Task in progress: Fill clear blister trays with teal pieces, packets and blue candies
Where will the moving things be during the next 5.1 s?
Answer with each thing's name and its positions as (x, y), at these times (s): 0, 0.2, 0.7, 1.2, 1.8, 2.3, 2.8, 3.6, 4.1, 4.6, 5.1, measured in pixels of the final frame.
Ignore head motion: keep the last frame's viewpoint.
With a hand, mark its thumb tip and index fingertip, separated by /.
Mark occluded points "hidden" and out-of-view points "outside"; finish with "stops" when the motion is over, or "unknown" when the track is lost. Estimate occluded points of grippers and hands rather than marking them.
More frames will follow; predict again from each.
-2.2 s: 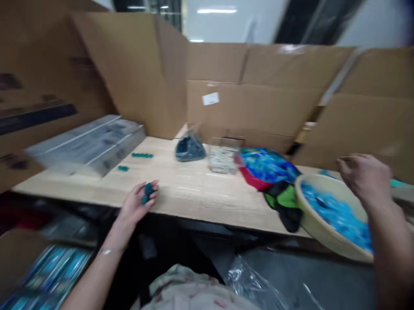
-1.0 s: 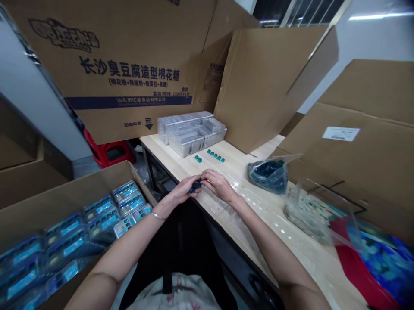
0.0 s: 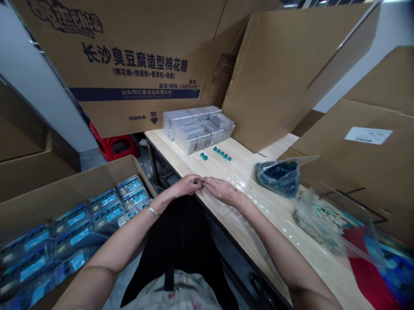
handful of teal pieces: hidden hidden hidden (188, 184) (186, 179) (190, 176) hidden hidden hidden (231, 197) (221, 196)
teal piece: (204, 179) (204, 177) (204, 177) (210, 158) stops
left hand: (206, 184)/(204, 186) (206, 177)/(203, 181) (205, 176)/(205, 179) (195, 177)/(196, 177) (189, 171)/(192, 171) (193, 166)/(195, 163) (201, 169)/(201, 169) (207, 170)/(208, 172) unknown
right hand: (208, 187)/(200, 186) (207, 182)/(203, 178) (208, 178)/(203, 174) (212, 158)/(210, 158) (207, 160)/(206, 160) (194, 173)/(197, 169) (205, 169)/(205, 165) (210, 172)/(209, 166) outside unknown

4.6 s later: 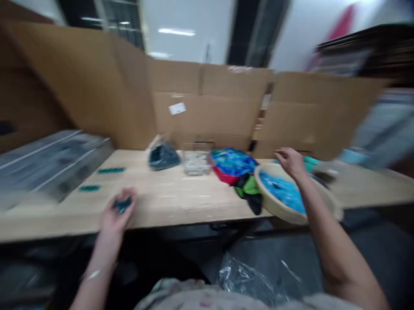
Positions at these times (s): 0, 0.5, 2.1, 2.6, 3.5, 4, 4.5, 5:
handful of teal pieces: (122, 204) (96, 215) hidden hidden (50, 254) (49, 258) (54, 241) (56, 241)
teal piece: hidden hidden (67, 220) (83, 203) (101, 183) (97, 189) (91, 191) (91, 191)
left hand: (109, 224)/(113, 216) (86, 205)/(94, 198) (66, 218)/(78, 215) unknown
right hand: (268, 153)/(271, 157) (104, 215)/(96, 213) (74, 216)/(67, 220) unknown

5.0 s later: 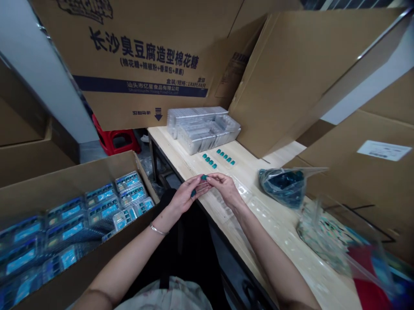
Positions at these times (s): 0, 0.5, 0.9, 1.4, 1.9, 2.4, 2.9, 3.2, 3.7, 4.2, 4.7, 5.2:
handful of teal pieces: (193, 191) (198, 182) (201, 182) (201, 183) (198, 184) (195, 184) (192, 185) (193, 185) hidden hidden hidden hidden
teal piece: (204, 178) (210, 177) (210, 179) (210, 182) (221, 168) stops
teal piece: hidden hidden hidden hidden hidden hidden hidden hidden (198, 178) (194, 179) (195, 162) (193, 162)
left hand: (200, 178)/(203, 176) (209, 180)/(209, 178) (209, 180)/(210, 181) (210, 182)/(211, 180) (206, 183)/(204, 184) (205, 183)/(203, 184) (192, 172)/(197, 174) (191, 172)/(198, 174) (199, 181)/(199, 177) (193, 180)/(194, 179) (187, 179)/(190, 177) (188, 180)/(191, 179)
right hand: (208, 178)/(207, 177) (214, 178)/(212, 175) (212, 183)/(208, 177) (213, 182)/(211, 180) (225, 169)/(221, 169) (222, 170)/(217, 168) (214, 172)/(212, 170) (194, 189)/(191, 184) (202, 180)/(202, 177) (196, 182)/(197, 177) (196, 162)/(195, 161) (191, 163)/(189, 162)

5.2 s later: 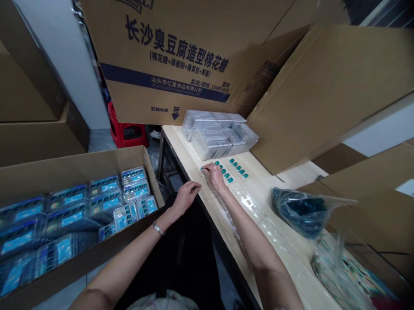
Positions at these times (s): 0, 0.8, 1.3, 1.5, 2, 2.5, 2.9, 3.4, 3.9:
teal piece: hidden hidden hidden hidden hidden hidden (193, 182) (204, 185) (208, 171)
left hand: (200, 188)/(202, 188) (200, 188)/(203, 188) (200, 186)/(202, 184) (198, 182)/(197, 174) (198, 183)/(196, 171) (194, 173)/(193, 170) (185, 166)/(200, 171) (202, 183)/(201, 184) (202, 185)/(202, 182)

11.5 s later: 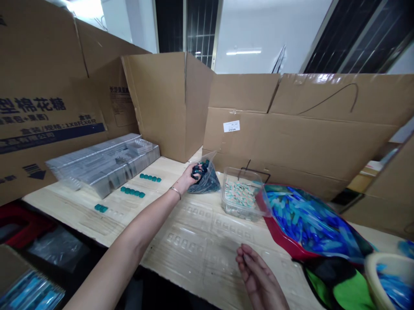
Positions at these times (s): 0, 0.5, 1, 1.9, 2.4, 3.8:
handful of teal pieces: (197, 171) (197, 205) (192, 241) (118, 242) (106, 268) (99, 257)
teal piece: hidden hidden hidden (115, 252) (116, 231) (107, 242)
left hand: (200, 165)/(200, 165) (204, 189)/(205, 187) (197, 224)/(195, 224) (117, 226)/(116, 227) (109, 241)/(121, 232) (106, 249)/(112, 247)
right hand: (247, 257)/(244, 247) outside unknown

